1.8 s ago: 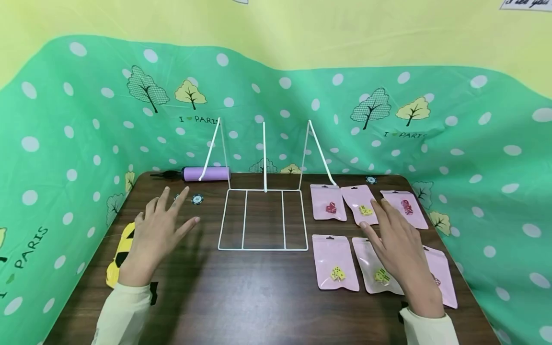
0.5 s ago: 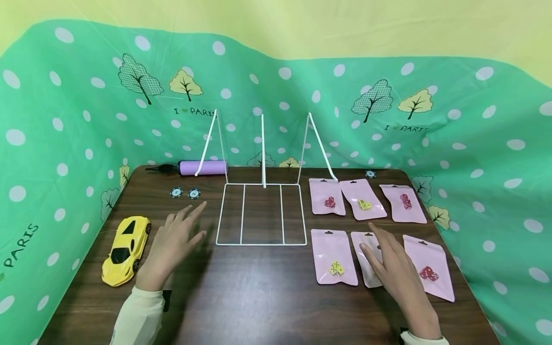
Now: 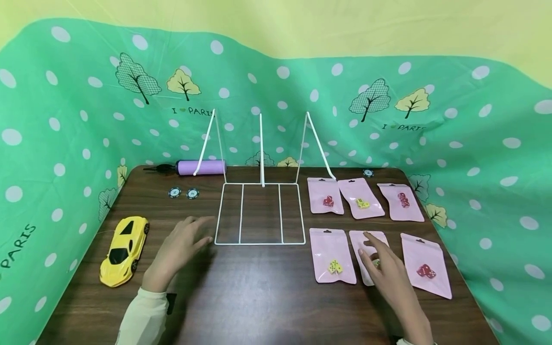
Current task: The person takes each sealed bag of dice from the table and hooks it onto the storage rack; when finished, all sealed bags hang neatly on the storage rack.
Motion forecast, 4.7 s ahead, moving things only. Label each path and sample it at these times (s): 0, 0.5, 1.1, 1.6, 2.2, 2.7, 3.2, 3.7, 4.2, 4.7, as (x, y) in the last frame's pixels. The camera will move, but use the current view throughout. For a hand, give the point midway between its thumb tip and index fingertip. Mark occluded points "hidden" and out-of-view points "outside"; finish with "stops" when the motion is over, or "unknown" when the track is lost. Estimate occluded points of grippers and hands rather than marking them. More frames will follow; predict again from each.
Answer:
pink sealed bag of yellow dice: (332, 256) (332, 256) (332, 256) (332, 256) (332, 256) (332, 256) (331, 255) (332, 254) (335, 246) (342, 236)
left hand: (219, 230) (224, 240) (226, 245) stops
right hand: (373, 242) (371, 252) (368, 268) (366, 273) (364, 276) (362, 275) (361, 274) (363, 270) (366, 265) (371, 258)

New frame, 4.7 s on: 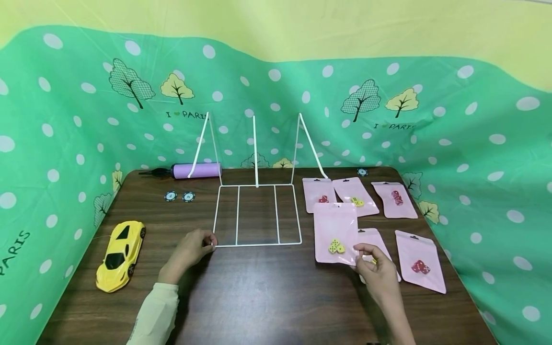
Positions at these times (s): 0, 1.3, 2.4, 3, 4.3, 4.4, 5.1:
pink sealed bag of yellow dice: (336, 234) (359, 214) (358, 214) (335, 218) (288, 220) (285, 221) (278, 220)
left hand: (221, 249) (221, 249) (221, 250) (221, 249) (210, 243) (205, 240) (179, 238)
right hand: (365, 255) (386, 242) (387, 244) (368, 247) (322, 244) (319, 245) (313, 243)

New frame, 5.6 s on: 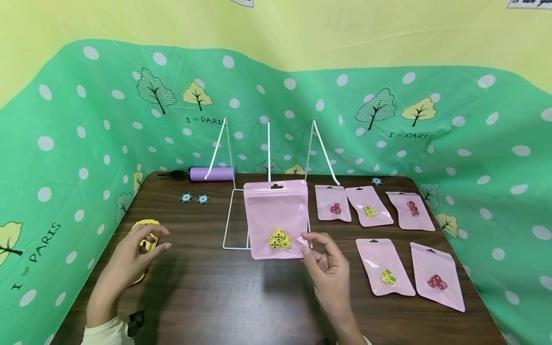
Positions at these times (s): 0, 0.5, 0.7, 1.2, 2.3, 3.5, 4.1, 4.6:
pink sealed bag of yellow dice: (277, 219) (259, 221) (251, 218) (232, 217) (213, 209) (221, 176) (220, 162) (220, 162)
left hand: (174, 242) (167, 244) (167, 244) (166, 240) (164, 237) (165, 240) (167, 241) (172, 242)
right hand: (311, 244) (296, 244) (288, 241) (269, 237) (250, 228) (253, 193) (265, 192) (271, 197)

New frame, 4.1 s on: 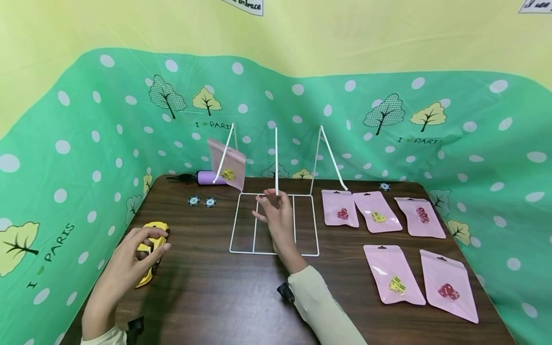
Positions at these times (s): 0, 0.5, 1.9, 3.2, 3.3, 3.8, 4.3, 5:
left hand: (175, 243) (180, 244) (232, 247) (242, 255) stops
right hand: (272, 196) (278, 201) (327, 225) (382, 250) (388, 252) (406, 263) (428, 280) (433, 292)

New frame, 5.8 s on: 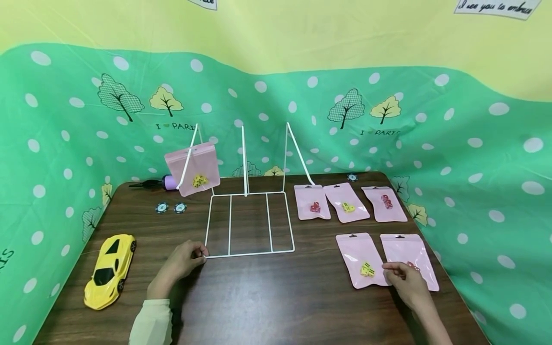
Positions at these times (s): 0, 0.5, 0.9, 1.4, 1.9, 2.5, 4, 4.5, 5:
pink sealed bag of yellow dice: (362, 260) (362, 259) (360, 258) (357, 248) (361, 229) (363, 220) (336, 210) (312, 209) (288, 211)
right hand: (395, 270) (394, 271) (394, 268) (390, 260) (391, 245) (394, 236) (372, 226) (348, 225) (326, 224)

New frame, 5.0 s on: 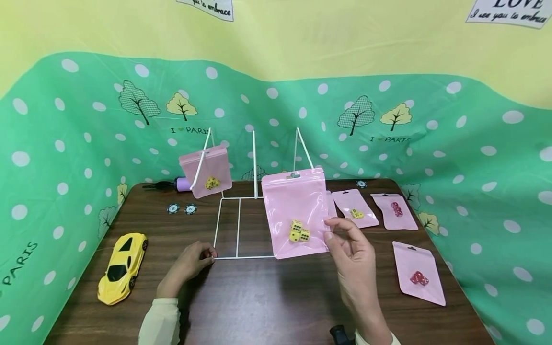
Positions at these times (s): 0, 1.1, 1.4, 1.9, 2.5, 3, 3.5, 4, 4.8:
pink sealed bag of yellow dice: (297, 213) (268, 211) (261, 210) (240, 213) (217, 218) (204, 218) (204, 220) (205, 212) (210, 192)
left hand: (221, 262) (203, 256) (192, 254) (181, 261) stops
right hand: (335, 228) (305, 223) (298, 223) (278, 225) (257, 226) (244, 226) (241, 225) (241, 220) (251, 196)

